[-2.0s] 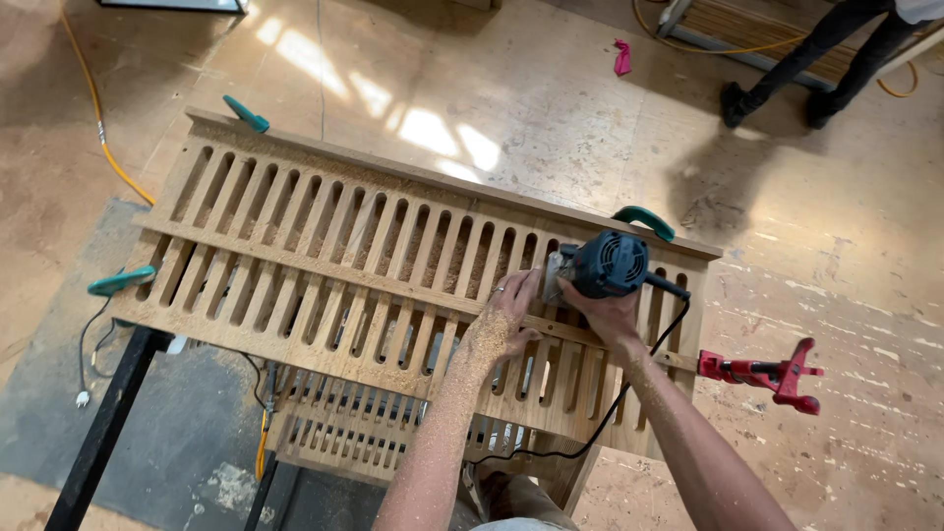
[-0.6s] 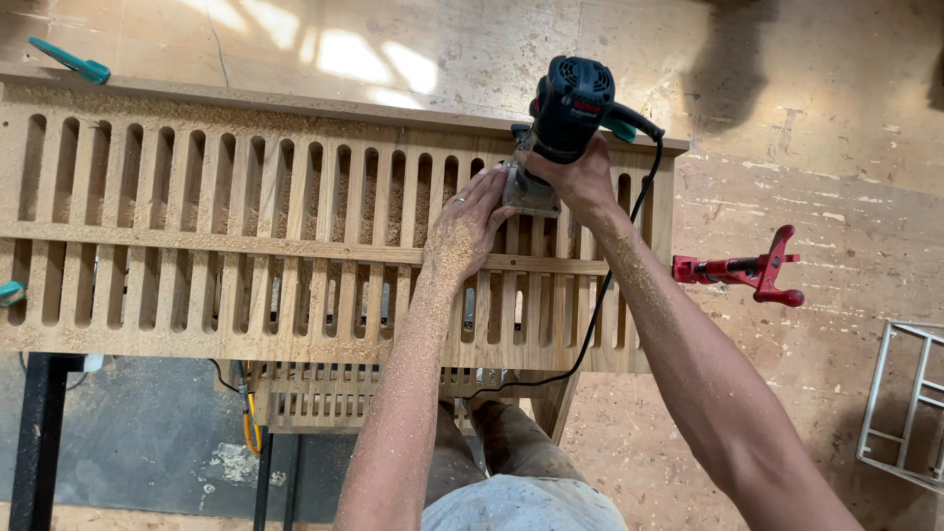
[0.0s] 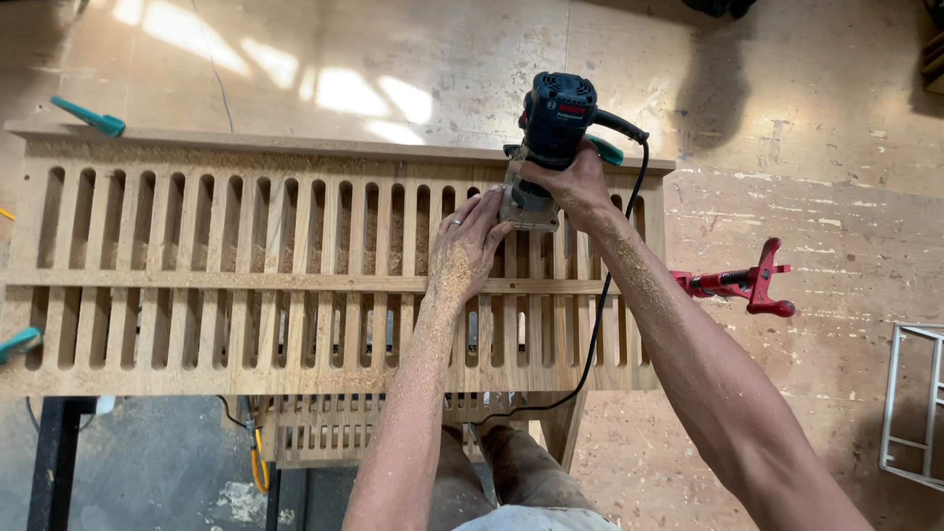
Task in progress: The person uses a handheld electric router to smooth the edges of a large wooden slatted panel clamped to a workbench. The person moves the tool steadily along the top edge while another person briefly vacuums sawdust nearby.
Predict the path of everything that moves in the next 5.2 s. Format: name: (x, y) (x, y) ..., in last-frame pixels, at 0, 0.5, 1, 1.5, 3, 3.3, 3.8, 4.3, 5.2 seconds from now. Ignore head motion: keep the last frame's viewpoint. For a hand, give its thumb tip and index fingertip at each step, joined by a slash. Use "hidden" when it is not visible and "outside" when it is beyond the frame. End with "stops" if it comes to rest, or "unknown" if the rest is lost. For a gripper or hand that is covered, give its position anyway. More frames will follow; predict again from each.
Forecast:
blue corded handheld router: (549, 140) (580, 145) (569, 166) (565, 190) (575, 225) (575, 211) (578, 190) (573, 181) (572, 183)
left hand: (512, 226)/(502, 191) (532, 238)/(522, 187) (558, 232)/(537, 194) (537, 262)/(525, 226) (528, 265)/(518, 225) (526, 253)/(519, 218) (528, 234)/(517, 202) (531, 225)/(519, 190) (524, 250)/(524, 203)
right hand: (498, 159)/(531, 131) (516, 138)/(560, 115) (519, 169)/(557, 147) (524, 198)/(559, 169) (514, 233)/(551, 200) (519, 214)/(548, 199) (521, 191)/(548, 175) (524, 186)/(555, 167) (532, 199)/(571, 165)

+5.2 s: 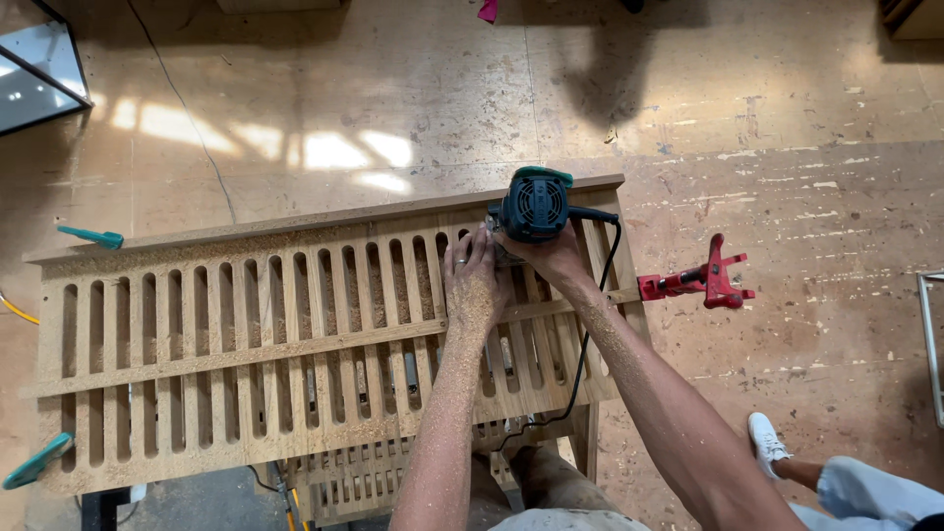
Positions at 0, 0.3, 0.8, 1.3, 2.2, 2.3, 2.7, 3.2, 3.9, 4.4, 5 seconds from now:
blue corded handheld router: (531, 211) (535, 235) (528, 219) (528, 222) (531, 241) (533, 245) (534, 249) (536, 255) (539, 263) (533, 270) (527, 232)
left hand: (498, 280)/(491, 237) (494, 299)/(492, 257) (524, 302)/(522, 276) (514, 333)/(513, 308) (522, 330)/(499, 267) (522, 327)/(501, 272) (519, 326)/(503, 281) (521, 326)/(503, 285) (518, 323)/(503, 288) (516, 322)/(490, 262) (537, 324)/(490, 251)
right hand: (496, 233)/(528, 194) (504, 254)/(527, 217) (499, 236)/(517, 205) (494, 243)/(514, 212) (495, 265)/(521, 229) (496, 264)/(524, 232) (498, 270)/(524, 236) (505, 274)/(526, 243) (501, 283)/(533, 249) (490, 285)/(523, 250) (484, 243)/(524, 216)

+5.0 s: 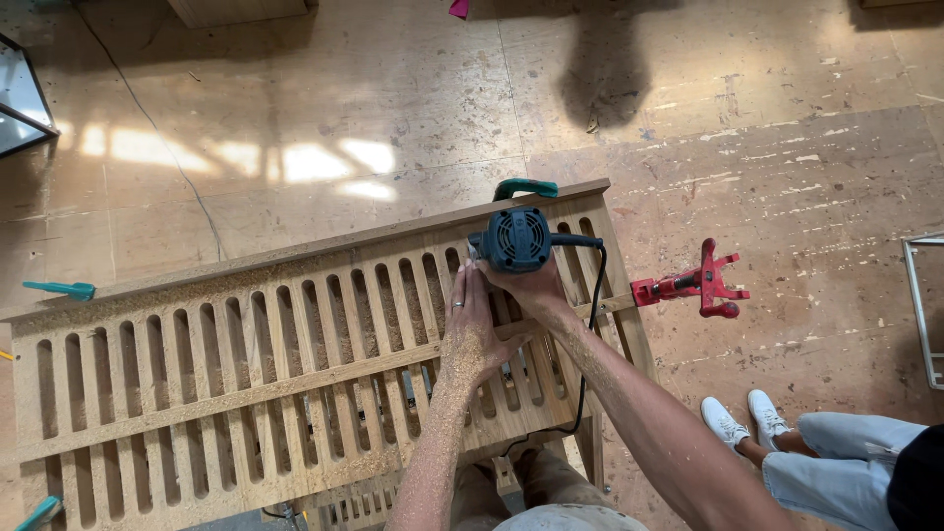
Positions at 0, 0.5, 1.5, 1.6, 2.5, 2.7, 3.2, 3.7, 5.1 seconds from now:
blue corded handheld router: (513, 243) (507, 220) (512, 234) (517, 246) (524, 280) (518, 274) (504, 224) (508, 218) (517, 251)
left hand: (531, 337)/(477, 267) (524, 305)/(467, 252) (489, 289)/(473, 248) (492, 301)/(478, 263) (509, 341)/(476, 293) (513, 339)/(479, 290) (528, 357)/(484, 292) (526, 355)/(490, 300) (519, 343)/(489, 281)
right hand: (470, 258)/(509, 226) (480, 239)/(512, 201) (475, 255)/(492, 216) (477, 269)/(503, 226) (485, 299)/(510, 261) (484, 292)/(509, 256) (472, 242)/(489, 212) (480, 242)/(487, 215) (487, 277)/(511, 232)

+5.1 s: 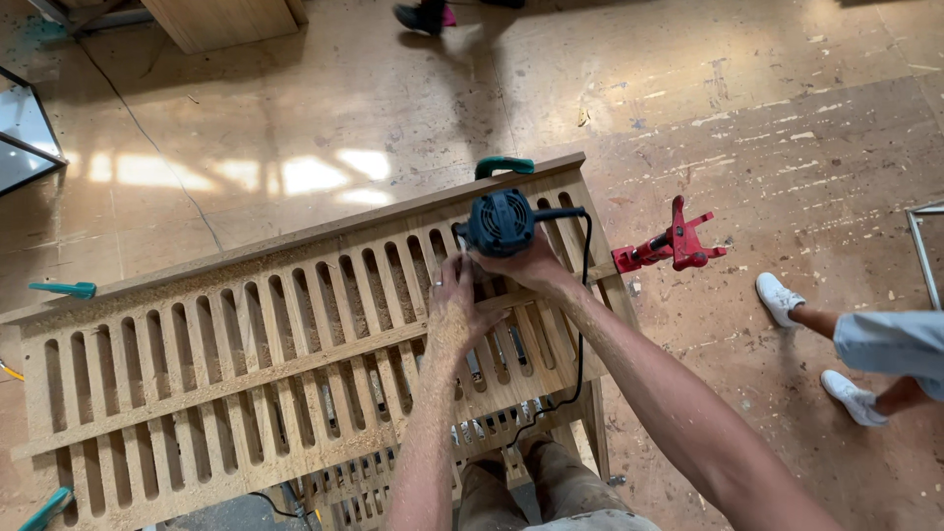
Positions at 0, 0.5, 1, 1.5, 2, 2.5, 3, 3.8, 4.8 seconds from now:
blue corded handheld router: (497, 227) (496, 221) (509, 249) (507, 252) (486, 210) (478, 207) (483, 207) (503, 248) (483, 199)
left hand: (504, 315)/(472, 257) (509, 319)/(469, 251) (505, 315)/(480, 278) (505, 315)/(475, 277) (473, 263)/(460, 243) (466, 252)/(463, 241) (477, 256)/(470, 244) (491, 299)/(479, 279) (463, 256)/(459, 230)
right hand: (470, 255)/(493, 213) (470, 250)/(481, 216) (482, 273)/(500, 238) (476, 271)/(500, 235) (458, 233)/(473, 198) (455, 232)/(472, 187) (459, 237)/(474, 183) (477, 277)/(485, 240) (458, 224)/(474, 185)

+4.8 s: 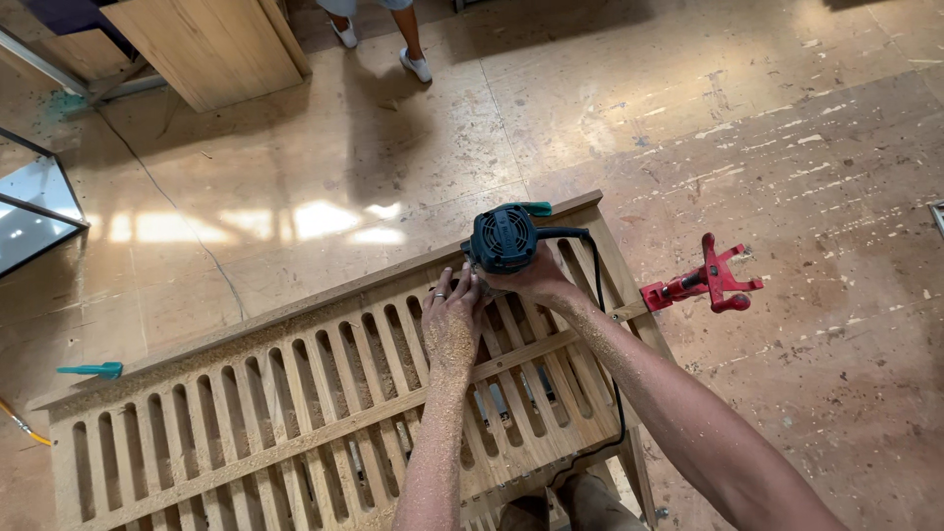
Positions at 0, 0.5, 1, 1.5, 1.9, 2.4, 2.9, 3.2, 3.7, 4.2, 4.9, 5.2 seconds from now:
blue corded handheld router: (500, 243) (507, 257) (521, 269) (503, 235) (496, 219) (524, 214) (526, 229) (533, 252) (545, 273) (548, 275) (544, 261) (540, 253)
left hand: (484, 303)/(477, 276) (496, 306)/(488, 291) (511, 332)/(497, 308) (507, 317)/(490, 297) (505, 308)/(489, 289) (508, 303)/(497, 284) (531, 312)/(521, 304) (528, 323)/(511, 313) (531, 327)/(516, 314) (527, 324)/(517, 311) (517, 306)/(513, 294) (511, 297)/(510, 289)
right hand: (477, 271)/(490, 230) (482, 291)/(489, 254) (485, 300)/(506, 253) (462, 261)/(497, 218) (469, 239)/(487, 211) (485, 227)/(508, 191) (494, 248)/(514, 212) (496, 277)/(535, 231) (511, 300)/(536, 250) (509, 304)/(526, 260) (501, 290)/(514, 251) (497, 283)/(509, 247)

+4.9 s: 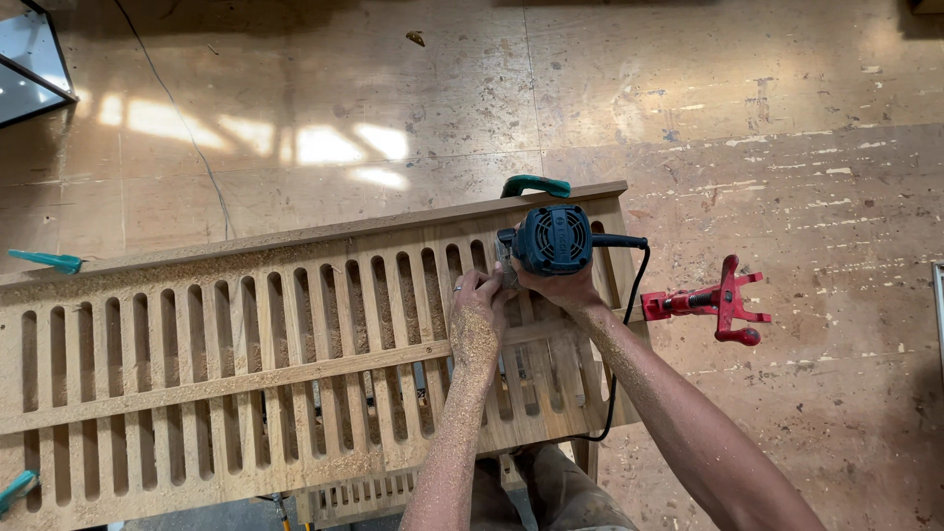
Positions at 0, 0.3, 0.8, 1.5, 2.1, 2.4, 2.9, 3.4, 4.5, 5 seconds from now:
blue corded handheld router: (549, 245) (547, 236) (546, 224) (548, 214) (554, 247) (557, 264) (546, 248) (542, 238) (554, 264) (563, 266)
left hand: (511, 286)/(509, 273) (507, 277)/(507, 268) (506, 263)/(508, 252) (506, 255)/(503, 239) (505, 313)/(505, 274) (508, 327)/(507, 288) (540, 338)/(539, 309) (525, 338)/(473, 297) (528, 344)/(514, 303) (529, 343)/(518, 308)
right hand: (497, 265)/(519, 227) (495, 258)/(515, 222) (489, 244)/(507, 213) (510, 237)/(550, 191) (515, 264)/(551, 221) (516, 278)/(560, 236) (514, 264)/(549, 220) (509, 262)/(528, 224) (514, 287)/(550, 240) (517, 289)/(552, 241)

